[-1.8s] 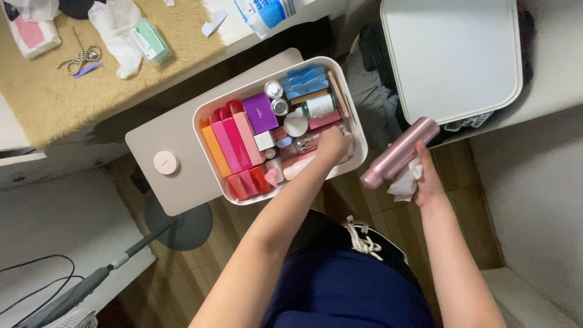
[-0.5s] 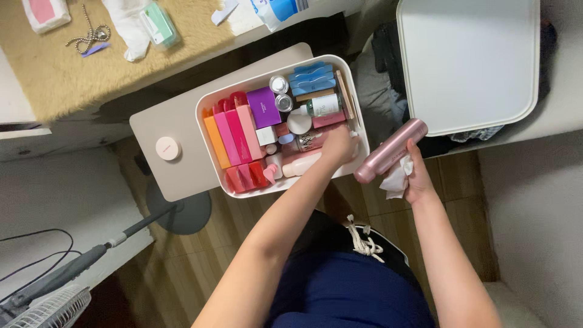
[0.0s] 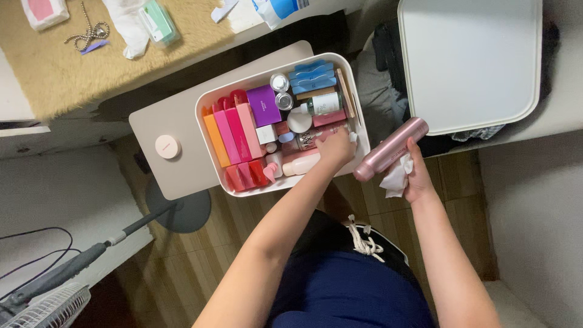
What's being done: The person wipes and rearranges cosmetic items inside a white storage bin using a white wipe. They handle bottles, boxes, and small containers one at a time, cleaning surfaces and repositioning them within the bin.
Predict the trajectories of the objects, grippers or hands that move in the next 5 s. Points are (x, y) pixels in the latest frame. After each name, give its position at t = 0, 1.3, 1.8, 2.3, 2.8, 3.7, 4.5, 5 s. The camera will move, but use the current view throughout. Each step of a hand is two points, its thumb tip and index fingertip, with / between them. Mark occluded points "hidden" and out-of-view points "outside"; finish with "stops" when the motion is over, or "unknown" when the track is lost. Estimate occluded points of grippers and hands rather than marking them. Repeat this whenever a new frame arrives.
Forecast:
metallic pink bottle: (391, 149) (393, 155) (382, 154) (386, 155) (383, 153) (382, 154) (382, 154) (371, 157)
left hand: (354, 144)/(344, 136) (314, 146)/(315, 136) (318, 144)/(327, 127) (288, 144)/(291, 133) (300, 167)/(300, 164) (316, 161)/(307, 140) (316, 160)/(309, 141) (350, 177)/(346, 148)
right hand: (414, 140)/(391, 141) (418, 143)/(386, 148) (404, 141)/(375, 147) (409, 141)/(381, 148) (407, 140)/(379, 145) (403, 140)/(378, 145) (403, 138)/(378, 146) (387, 142)/(373, 147)

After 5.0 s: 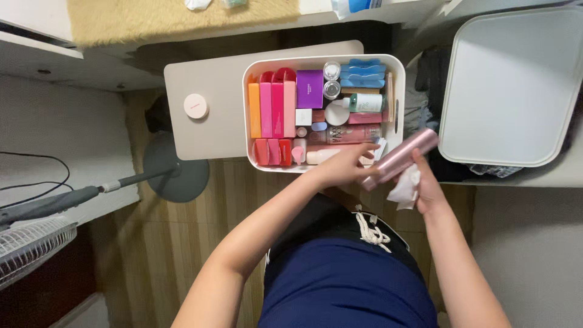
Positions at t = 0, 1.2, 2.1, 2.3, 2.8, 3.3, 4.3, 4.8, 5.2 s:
metallic pink bottle: (401, 159) (349, 142) stops
crumpled white wipe: (405, 189) (407, 168) (378, 163) (362, 165) (380, 175) (372, 177) (364, 173) stops
small pink bottle with white cap: hidden hidden hidden hidden (305, 128) (348, 130) (310, 147) (311, 152) (313, 155)
left hand: (376, 173)/(377, 145) (330, 146)/(340, 130) (365, 159)/(367, 147) (356, 173)/(355, 149) (312, 134)/(304, 120) (348, 129)/(336, 123) (312, 149)/(312, 142) (307, 145)/(309, 134) (311, 137)/(309, 136)
right hand: (417, 150)/(399, 153) (377, 168)/(380, 155) (392, 133)/(382, 138) (365, 140)/(358, 144) (386, 153)/(380, 156) (374, 157)/(373, 158) (362, 149)/(358, 131) (365, 151)/(361, 136) (365, 151)/(361, 136)

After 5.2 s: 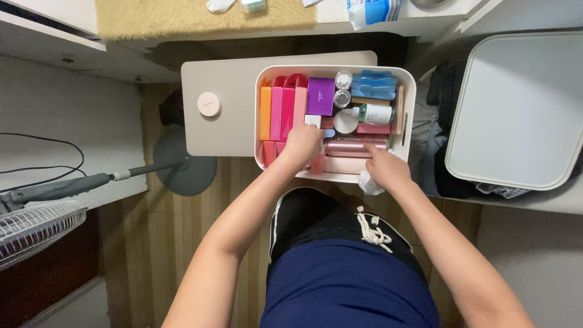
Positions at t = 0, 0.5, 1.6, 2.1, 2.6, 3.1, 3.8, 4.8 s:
crumpled white wipe: (369, 182) (369, 182) (370, 182) (369, 182) (368, 181) (365, 179) (278, 143) (210, 59)
small pink bottle with white cap: (318, 161) (315, 162) (313, 163) (313, 164) hidden hidden hidden (247, 107)
round pale pink compact: (209, 104) (209, 104) (209, 104) (209, 104) (209, 104) (209, 104) (209, 104) (218, 80)
left hand: (317, 143)/(316, 142) (315, 141)/(317, 139) (313, 147)/(313, 141) (311, 143)/(312, 141) (316, 149)/(312, 140) (313, 149)/(309, 143) (220, 115)/(203, 96) (204, 63)/(233, 67)
right hand: (370, 161)/(367, 146) (370, 162)/(367, 145) (371, 163)/(368, 146) (372, 162)/(367, 145) (371, 163)/(368, 145) (369, 160)/(370, 148) (291, 117)/(278, 126) (189, 81)/(205, 51)

